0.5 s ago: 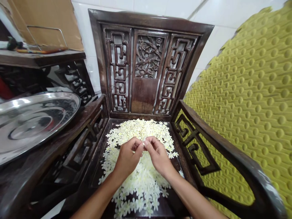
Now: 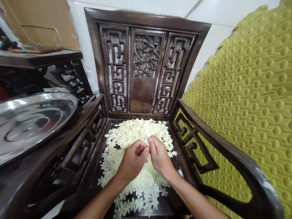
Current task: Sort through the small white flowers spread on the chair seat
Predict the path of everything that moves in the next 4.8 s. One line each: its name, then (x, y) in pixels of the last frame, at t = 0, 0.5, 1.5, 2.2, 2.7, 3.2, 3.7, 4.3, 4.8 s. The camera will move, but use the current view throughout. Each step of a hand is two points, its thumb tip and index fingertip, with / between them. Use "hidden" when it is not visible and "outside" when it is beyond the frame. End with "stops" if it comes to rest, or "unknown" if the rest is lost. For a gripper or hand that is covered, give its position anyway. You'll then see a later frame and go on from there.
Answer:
small white flower: (147, 143) (142, 144) (148, 144) stops
left hand: (148, 148)/(148, 153) (143, 145)/(143, 144) (144, 142)/(143, 140) (144, 142)/(141, 142) (148, 145)/(144, 146) (151, 150)/(147, 147) (151, 151)/(146, 142) (149, 147)/(145, 146) (148, 147)/(146, 147)
right hand: (149, 139)/(150, 149) (144, 142)/(144, 146) (155, 140)/(149, 145) (153, 143)/(152, 145) (149, 148)/(148, 149) (150, 148)/(150, 151) (153, 145)/(151, 148) (151, 144)/(148, 148) (154, 143)/(150, 144)

